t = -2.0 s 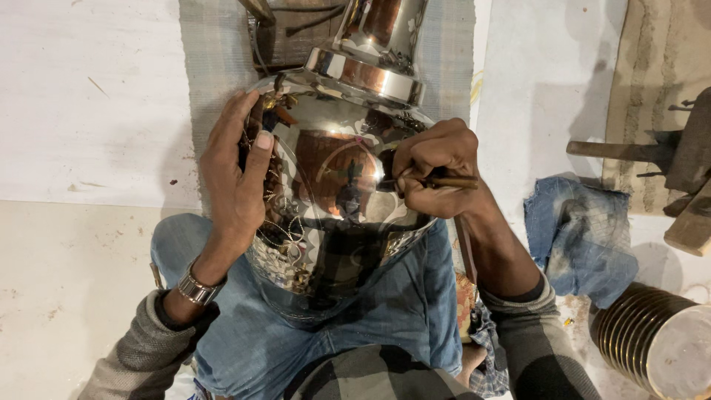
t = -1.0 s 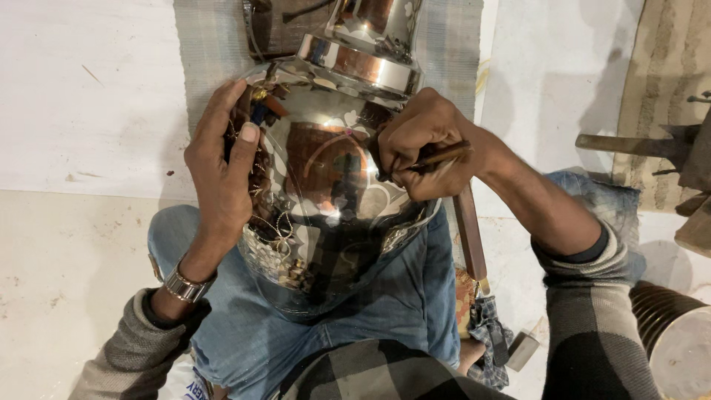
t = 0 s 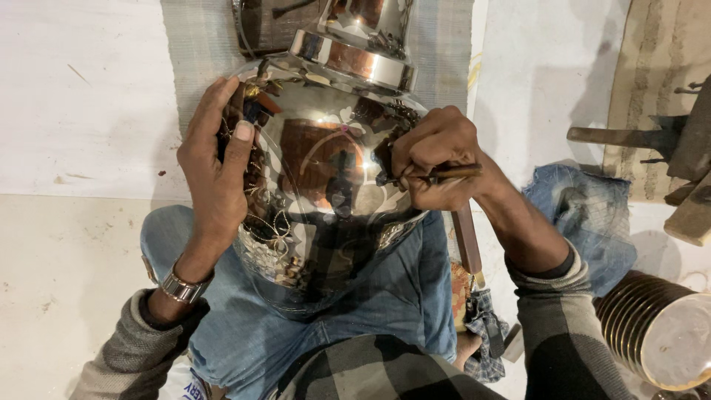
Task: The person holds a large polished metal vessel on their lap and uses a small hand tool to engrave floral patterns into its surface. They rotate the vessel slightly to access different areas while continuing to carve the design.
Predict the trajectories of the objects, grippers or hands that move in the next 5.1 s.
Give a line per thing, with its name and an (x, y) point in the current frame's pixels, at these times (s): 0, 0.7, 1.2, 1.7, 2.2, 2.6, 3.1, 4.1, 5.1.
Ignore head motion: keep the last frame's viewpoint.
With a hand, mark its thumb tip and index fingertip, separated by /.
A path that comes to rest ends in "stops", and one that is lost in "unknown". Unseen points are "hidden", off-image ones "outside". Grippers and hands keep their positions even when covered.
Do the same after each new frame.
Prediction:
large polished metal vase: (328, 163) (332, 166) (328, 164) (327, 160) (328, 156) (329, 156) (325, 168) (313, 181) (314, 177)
small engraving tool: (441, 173) (446, 203) (441, 164) (442, 168) (446, 171) (448, 171) (454, 156) (401, 113) (399, 111)
right hand: (414, 173)/(440, 170) (414, 191)/(442, 198) (415, 181)/(439, 169) (406, 174)/(439, 165) (411, 176)/(439, 172) (421, 184)/(441, 184) (432, 148)/(443, 159) (371, 116)/(395, 120) (367, 112)/(405, 115)

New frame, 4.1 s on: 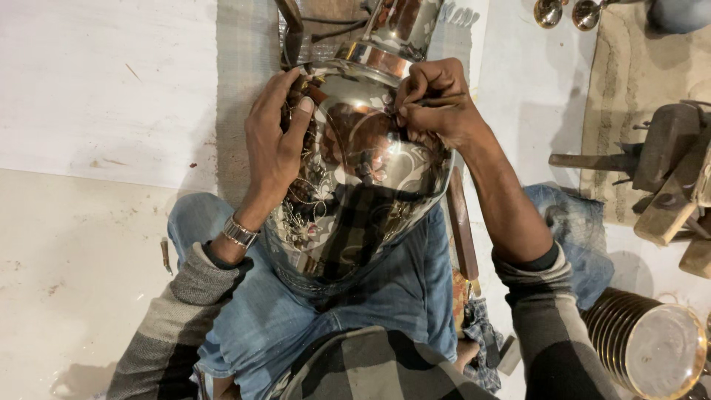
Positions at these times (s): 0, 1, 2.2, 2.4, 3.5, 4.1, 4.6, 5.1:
large polished metal vase: (353, 157) (355, 153) (358, 151) (358, 151) (355, 151) (358, 148) (358, 145) (362, 140)
small engraving tool: (430, 103) (428, 102) (440, 125) (444, 133) (440, 153) (443, 151) (443, 144) (439, 134)
right hand: (405, 106)/(426, 107) (402, 102)/(433, 104) (414, 125)/(439, 131) (416, 130)/(442, 136) (416, 147)/(440, 153) (415, 147)/(445, 151) (417, 156)/(440, 146) (433, 159)/(441, 148)

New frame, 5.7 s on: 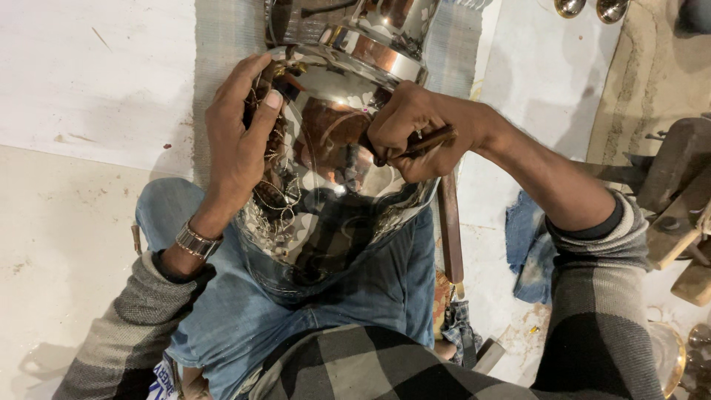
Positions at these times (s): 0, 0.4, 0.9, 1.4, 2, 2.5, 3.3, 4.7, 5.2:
small engraving tool: (422, 144) (427, 150) (437, 163) (438, 179) (432, 208) (427, 215) (422, 228) (408, 232) (406, 237)
right hand: (416, 175)/(425, 163) (416, 181)/(427, 170) (412, 174)/(434, 168) (410, 171)/(437, 176) (409, 187)/(415, 204) (408, 186)/(416, 208) (405, 193)/(401, 204) (381, 209)/(409, 223) (382, 219)/(405, 230)

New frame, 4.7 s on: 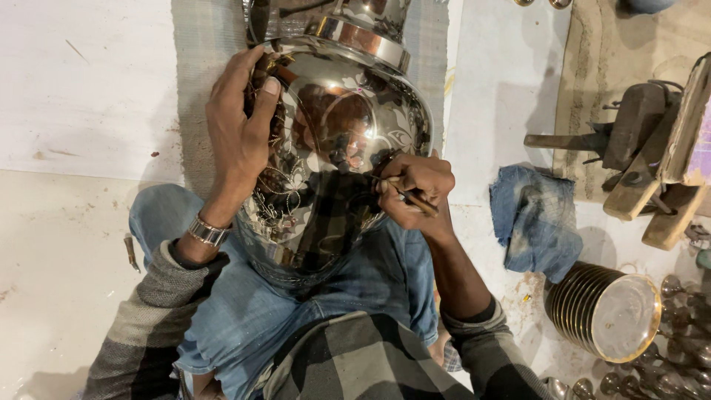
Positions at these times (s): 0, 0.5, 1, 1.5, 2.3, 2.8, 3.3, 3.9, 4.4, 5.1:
large polished metal vase: (333, 131) (335, 131) (338, 130) (335, 136) (332, 132) (328, 133) (321, 132) (319, 130) (318, 132) (326, 133)
small engraving tool: (411, 197) (408, 203) (422, 196) (381, 227) (376, 229) (374, 227) (372, 228) (369, 230) (375, 231) (377, 233)
left hand: (273, 85)/(258, 53) (273, 85)/(260, 54) (274, 86)/(263, 54) (271, 85)/(258, 53) (268, 90)/(256, 57) (269, 90)/(254, 59) (269, 89)/(255, 54) (269, 90)/(256, 57) (271, 93)/(264, 71) (280, 105)/(272, 126)
right hand: (384, 178)/(411, 188) (384, 190)/(407, 197) (397, 177)/(408, 187) (373, 202)/(372, 202) (369, 197)/(374, 215) (361, 199)/(370, 216) (350, 205)/(373, 219) (349, 202)/(371, 217) (351, 213)/(372, 223) (353, 216)/(376, 224)

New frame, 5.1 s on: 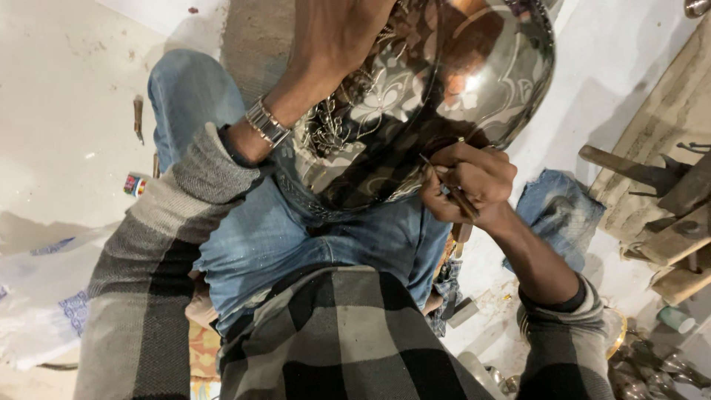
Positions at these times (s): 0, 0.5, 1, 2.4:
small engraving tool: (452, 191) (462, 194) (467, 195) (449, 207)
left hand: outside/(359, 21) (371, 29)/(364, 39) (366, 33)/(360, 43) (372, 4)/(356, 25)
right hand: (429, 163)/(455, 180) (433, 174)/(457, 184) (438, 178)/(465, 188) (423, 190)/(447, 202)

